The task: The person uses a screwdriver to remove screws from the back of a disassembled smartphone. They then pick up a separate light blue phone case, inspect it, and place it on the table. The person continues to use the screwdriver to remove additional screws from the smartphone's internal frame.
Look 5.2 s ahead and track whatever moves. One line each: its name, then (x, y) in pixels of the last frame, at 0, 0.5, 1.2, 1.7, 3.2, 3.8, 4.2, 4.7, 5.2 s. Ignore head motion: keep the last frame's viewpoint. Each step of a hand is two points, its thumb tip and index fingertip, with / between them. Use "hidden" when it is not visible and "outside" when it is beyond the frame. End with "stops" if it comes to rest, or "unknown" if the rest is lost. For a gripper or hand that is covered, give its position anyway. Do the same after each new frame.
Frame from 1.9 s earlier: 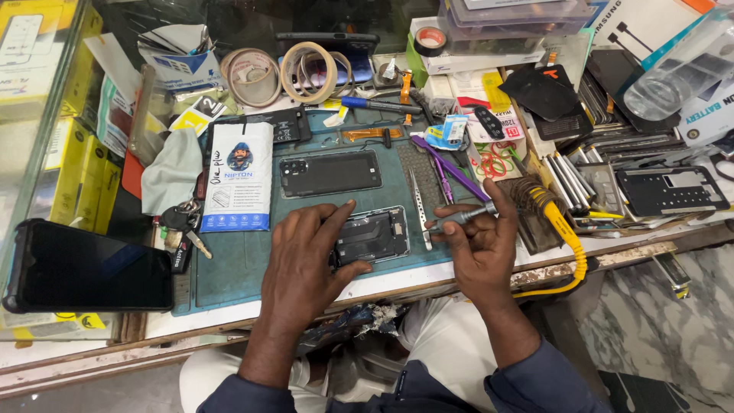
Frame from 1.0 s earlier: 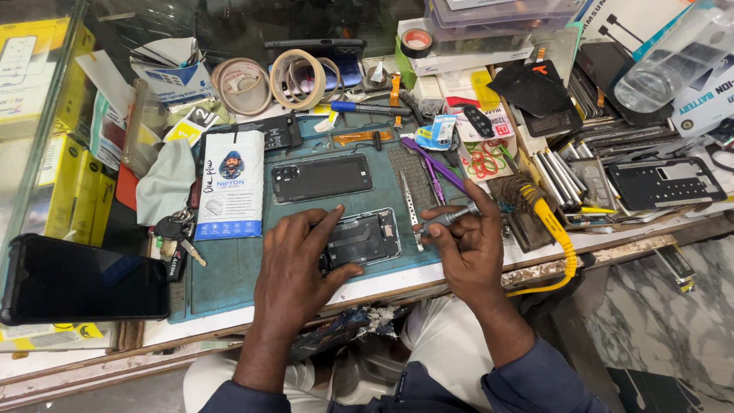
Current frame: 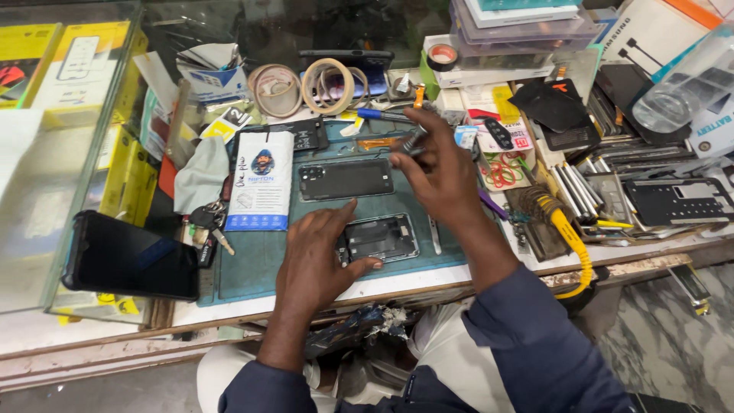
grey precision screwdriver: (408, 142) (393, 124) (388, 132) (387, 135) (388, 135) (390, 133) (390, 135) stops
disassembled smartphone body: (372, 241) (351, 238) (354, 237) stops
left hand: (381, 266)/(352, 200) (278, 218)/(286, 195) (318, 278)/(295, 220) (304, 274)/(300, 219) (305, 281)/(299, 221) (305, 279)/(300, 222) (307, 280)/(301, 226) (305, 280)/(300, 222) (316, 276)/(300, 222)
right hand: (395, 157)/(410, 111) (382, 137)/(395, 92) (377, 146)/(388, 100) (377, 147)/(388, 101) (378, 147)/(390, 102) (380, 145)/(392, 102) (381, 145)/(392, 107) (380, 147)/(390, 111) (384, 147)/(396, 109)

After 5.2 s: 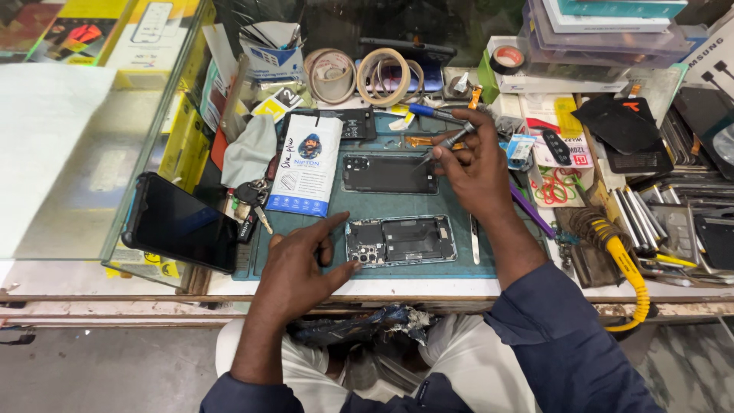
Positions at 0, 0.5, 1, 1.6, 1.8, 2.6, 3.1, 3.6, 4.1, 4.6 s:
grey precision screwdriver: (446, 145) (417, 169) (413, 177) (412, 178) (411, 178) (410, 179) (411, 179) (421, 178) (482, 193) (511, 208)
left hand: (353, 271)/(344, 214) (386, 223)/(372, 213) (385, 220)/(375, 214) (385, 222)/(377, 221) (380, 218)/(376, 220) (378, 219)/(376, 218) (379, 216)/(377, 216) (396, 242)/(375, 197) (411, 272)/(390, 215) (413, 274)/(393, 205)
right hand: (437, 150)/(456, 112) (416, 177)/(420, 139) (412, 186)/(413, 145) (412, 188)/(412, 150) (411, 189)/(411, 151) (411, 190)/(411, 154) (410, 188)/(412, 154) (421, 186)/(423, 147) (469, 203)/(486, 161) (496, 214)/(529, 177)

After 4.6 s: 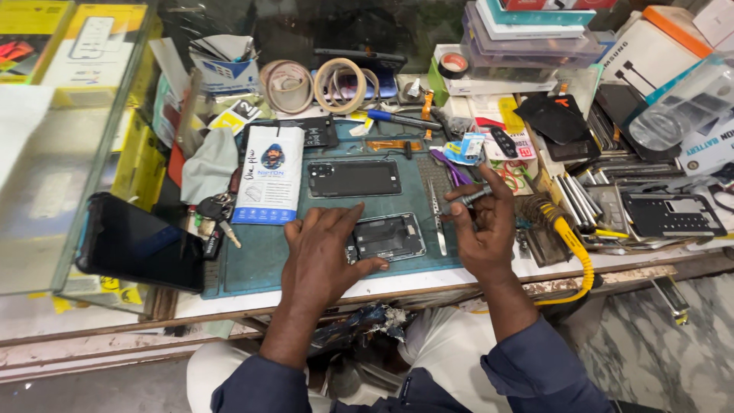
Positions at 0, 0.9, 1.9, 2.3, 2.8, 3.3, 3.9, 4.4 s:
grey precision screwdriver: (468, 198) (457, 202) (472, 198) (469, 201) (451, 206) (438, 211) (424, 195) (426, 194)
left hand: (384, 271)/(358, 207) (386, 271)/(367, 200) (388, 271)/(376, 205) (386, 271)/(375, 207) (385, 271)/(374, 205) (384, 271)/(372, 208) stops
right hand: (455, 206)/(481, 168) (446, 211)/(471, 176) (465, 202)/(497, 168) (457, 209)/(490, 173) (441, 215)/(465, 179) (428, 219)/(444, 188) (421, 207)/(419, 159) (418, 205)/(423, 160)

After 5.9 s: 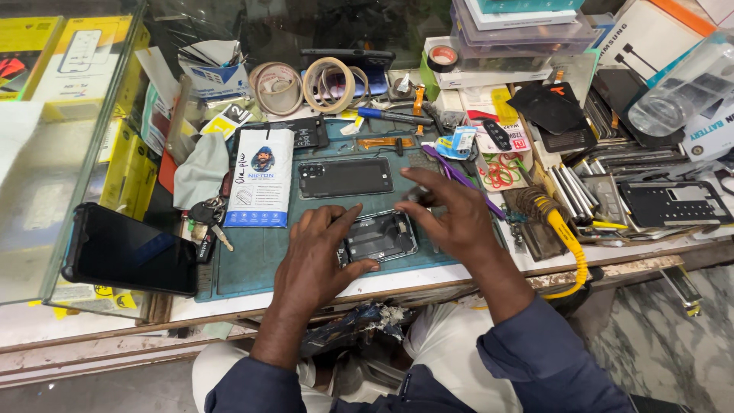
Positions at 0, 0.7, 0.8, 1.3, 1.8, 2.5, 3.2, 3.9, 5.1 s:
grey precision screwdriver: (417, 197) (415, 206) (418, 203) (438, 185) hidden hidden hidden hidden hidden
disassembled smartphone body: (370, 239) (371, 237) (372, 237) (372, 241) (365, 252) (365, 252) (365, 252) (359, 250) (370, 251)
light blue phone back cover with black inside: (345, 178) (345, 178) (345, 178) (345, 178) (343, 176) (367, 200) (358, 204) (363, 243) (371, 246)
left hand: (376, 272)/(357, 207) (374, 271)/(362, 202) (376, 271)/(362, 203) (376, 268)/(359, 216) (354, 238)/(337, 210) (320, 225)/(295, 184) (311, 225)/(284, 187) (287, 220)/(282, 199) (347, 269)/(343, 221)
right hand: (401, 208)/(406, 169) (393, 210)/(398, 206) (400, 206)/(404, 202) (436, 193)/(440, 167) (383, 198)/(380, 174) (408, 179)/(398, 176) (390, 236)/(385, 174) (399, 265)/(375, 214) (405, 272)/(378, 220)

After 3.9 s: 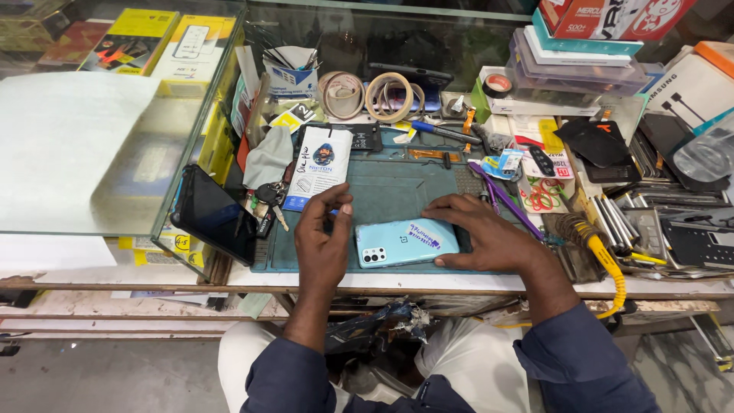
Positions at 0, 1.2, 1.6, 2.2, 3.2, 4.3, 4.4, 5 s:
disassembled smartphone body: (407, 245) (416, 249) (420, 246) (417, 246) (420, 237) (405, 235) stops
light blue phone back cover with black inside: (407, 242) (417, 246) (421, 253) (418, 253) hidden hidden hidden hidden
left hand: (347, 209)/(345, 190) (392, 262)/(394, 218) (394, 259)/(399, 228) (391, 242)/(381, 238) (379, 229)/(385, 207) (385, 234)/(388, 215) (385, 235)/(388, 216) (385, 240)/(389, 224)
right hand: (441, 266)/(424, 216) (444, 275)/(425, 222) (446, 255)/(446, 238) (443, 250)/(444, 236) (433, 267)/(448, 204) (420, 264)/(418, 213) (420, 263)/(421, 214) (420, 257)/(418, 222)

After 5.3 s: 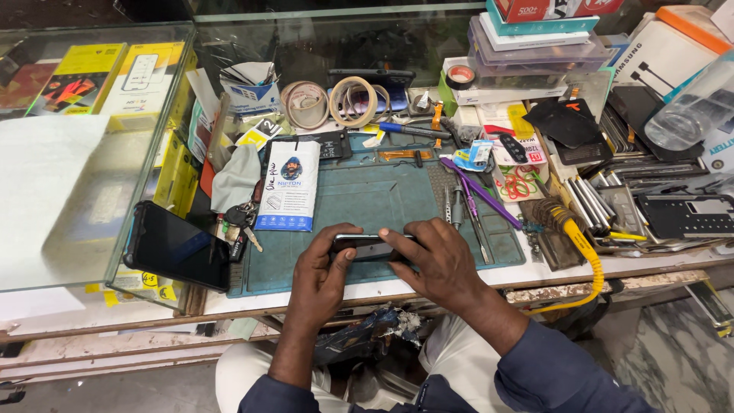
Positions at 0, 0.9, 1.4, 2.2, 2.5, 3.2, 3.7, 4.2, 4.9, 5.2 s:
left hand: (354, 249)/(357, 231) (355, 249)/(357, 230) (356, 245)/(360, 228) (364, 239)/(365, 245) (365, 235)/(362, 245) (359, 236)/(358, 244) (364, 237)/(363, 233) (339, 225)/(346, 207) (344, 234)/(336, 213) (350, 234)/(342, 214)
right hand: (392, 264)/(384, 230) (394, 261)/(386, 228) (393, 261)/(387, 223) (400, 249)/(388, 232) (402, 254)/(387, 231) (405, 255)/(385, 233) (400, 261)/(394, 220) (409, 264)/(388, 231) (385, 272)/(396, 207) (384, 269)/(393, 204)

